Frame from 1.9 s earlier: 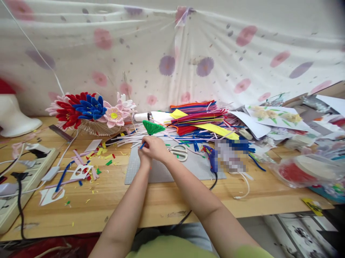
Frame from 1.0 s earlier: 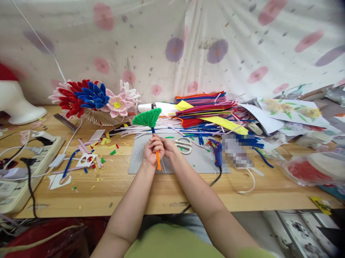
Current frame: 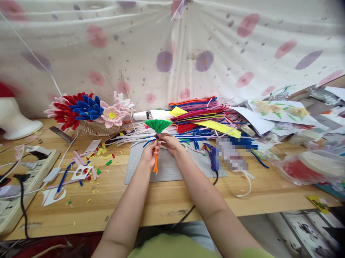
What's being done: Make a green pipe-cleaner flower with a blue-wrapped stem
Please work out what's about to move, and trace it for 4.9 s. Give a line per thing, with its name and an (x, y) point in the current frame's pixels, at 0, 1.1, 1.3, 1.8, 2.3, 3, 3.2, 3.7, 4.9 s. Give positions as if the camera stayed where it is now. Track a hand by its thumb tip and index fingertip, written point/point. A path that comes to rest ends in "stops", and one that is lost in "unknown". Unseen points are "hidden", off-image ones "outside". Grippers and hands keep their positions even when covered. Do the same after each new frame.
green pipe-cleaner flower: (158, 127) (146, 133) (145, 133) (140, 134) (140, 135) (142, 129) (143, 128) hidden (146, 129)
blue pipe cleaner: (157, 137) (143, 147) (142, 146) (141, 144) (141, 145) (147, 141) (148, 140) (141, 151) (150, 140)
left hand: (158, 141)/(158, 140) (150, 146)/(151, 148) unknown
right hand: (157, 135)/(156, 136) (140, 150)/(143, 144) (136, 151)/(137, 150) (145, 147)/(143, 144) (143, 144)/(141, 145) (145, 150)/(146, 148) (148, 148)/(148, 149) (138, 155)/(139, 149) (150, 148)/(152, 145)

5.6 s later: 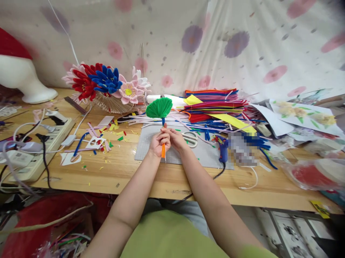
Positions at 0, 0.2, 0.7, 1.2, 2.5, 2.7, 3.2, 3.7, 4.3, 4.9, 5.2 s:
green pipe-cleaner flower: (161, 110) (158, 108) (156, 115) hidden (163, 113) (164, 111) (170, 110) (169, 114) (170, 117) (172, 116) (174, 118)
blue pipe cleaner: (163, 122) (161, 120) (156, 126) hidden (163, 123) (165, 123) (170, 123) (168, 125) (166, 127) (169, 128) (170, 129)
right hand: (166, 129)/(167, 133) (170, 126)/(172, 133) (166, 128)/(166, 128) (158, 127)/(154, 125) (168, 126)/(169, 130) (168, 126)/(170, 130) (169, 128)/(169, 130) (161, 128)/(159, 124) (168, 131)/(170, 128) (172, 131)/(175, 128) (173, 127)/(170, 129)

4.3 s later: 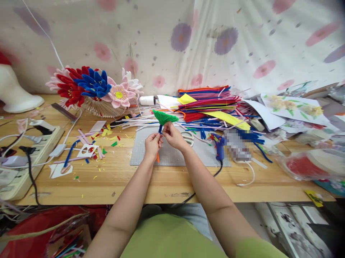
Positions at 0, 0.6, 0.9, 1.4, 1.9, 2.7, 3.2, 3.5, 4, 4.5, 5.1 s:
green pipe-cleaner flower: (164, 119) (166, 117) (168, 119) (160, 117) (162, 116) (163, 118) (164, 121) (163, 119) (144, 112) stops
blue pipe cleaner: (161, 129) (164, 130) (165, 131) (162, 131) hidden hidden (161, 133) (160, 130) (147, 122) stops
left hand: (161, 132)/(162, 136) (162, 136)/(163, 135) (163, 137)/(165, 137) (164, 132)/(165, 135) (161, 131)/(163, 135) (160, 133)/(161, 137) (164, 135)/(163, 137) (163, 132)/(164, 136) (149, 126)/(152, 128) stops
right hand: (164, 133)/(165, 130) (167, 133)/(170, 130) (167, 129)/(165, 131) (162, 128)/(164, 130) (159, 126)/(161, 129) (157, 125)/(162, 130) (160, 128)/(164, 131) (158, 126)/(162, 130) (191, 121)/(187, 120) (183, 122)/(182, 121) (182, 109)/(179, 107)

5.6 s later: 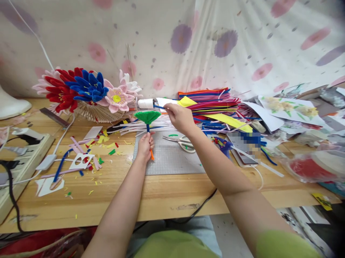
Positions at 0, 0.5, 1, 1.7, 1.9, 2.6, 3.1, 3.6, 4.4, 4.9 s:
green pipe-cleaner flower: (148, 118) (150, 118) (140, 117) (147, 120) (153, 121) (156, 123) stops
blue pipe cleaner: (148, 128) (149, 129) (142, 128) (148, 131) (152, 132) (155, 134) stops
blue pipe cleaner: (186, 115) (184, 141) (185, 145) (195, 148) stops
blue hot glue gun: (225, 147) (225, 147) (225, 147) (224, 148) (223, 144) (182, 140) (178, 141) stops
left hand: (150, 131)/(153, 133) (147, 131)/(150, 138) (145, 131)/(145, 132) (151, 136)/(152, 134) (154, 137)/(156, 136) (156, 140)/(154, 138) (157, 140)/(154, 137) (156, 141)/(154, 137) stops
right hand: (167, 110)/(164, 108) (159, 136)/(157, 137) (159, 141)/(158, 140) (218, 152)/(226, 155) (215, 145)/(221, 144) (173, 142)/(175, 147) (170, 144)/(171, 143) stops

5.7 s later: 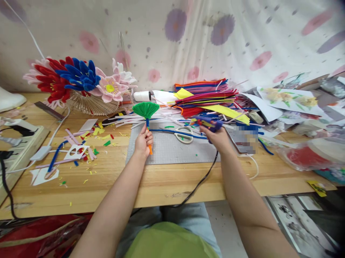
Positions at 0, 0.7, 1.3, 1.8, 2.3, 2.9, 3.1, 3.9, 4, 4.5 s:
green pipe-cleaner flower: (147, 111) (146, 111) (147, 111) (147, 111) (149, 112) (149, 110) (150, 109) (154, 111) stops
blue pipe cleaner: (178, 133) (178, 133) (185, 134) (185, 136) stops
blue hot glue gun: (212, 125) (220, 136) stops
left hand: (150, 132)/(148, 122) (149, 132)/(148, 122) (149, 132)/(149, 122) (149, 130)/(149, 123) (150, 130)/(151, 125) (154, 130)/(153, 122) (154, 130)/(154, 123) (156, 131)/(156, 124) (156, 130)/(156, 124) (154, 128)/(155, 128)
right hand: (200, 128)/(200, 129) (213, 139)/(222, 137) (164, 133)/(162, 128) (168, 126)/(163, 122) (163, 129)/(159, 127) (164, 128)/(160, 128) (162, 129)/(158, 128) stops

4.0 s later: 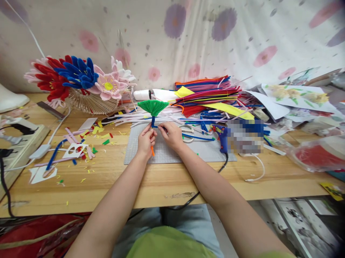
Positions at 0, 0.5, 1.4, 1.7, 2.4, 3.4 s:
green pipe-cleaner flower: (153, 109) (154, 109) (147, 107) (149, 108) (147, 109) (161, 113)
blue pipe cleaner: (184, 135) (184, 136) (184, 135) (186, 134) (184, 124) (166, 126)
left hand: (155, 128)/(155, 122) (153, 126)/(154, 126) (151, 127)/(154, 123) (152, 129)/(155, 122) (154, 131)/(154, 127) (148, 127)/(147, 127)
right hand: (159, 127)/(158, 128) (159, 128)/(157, 128) (158, 127)/(158, 126) (159, 126)/(160, 127) (159, 123)/(160, 124) (139, 132)/(136, 128)

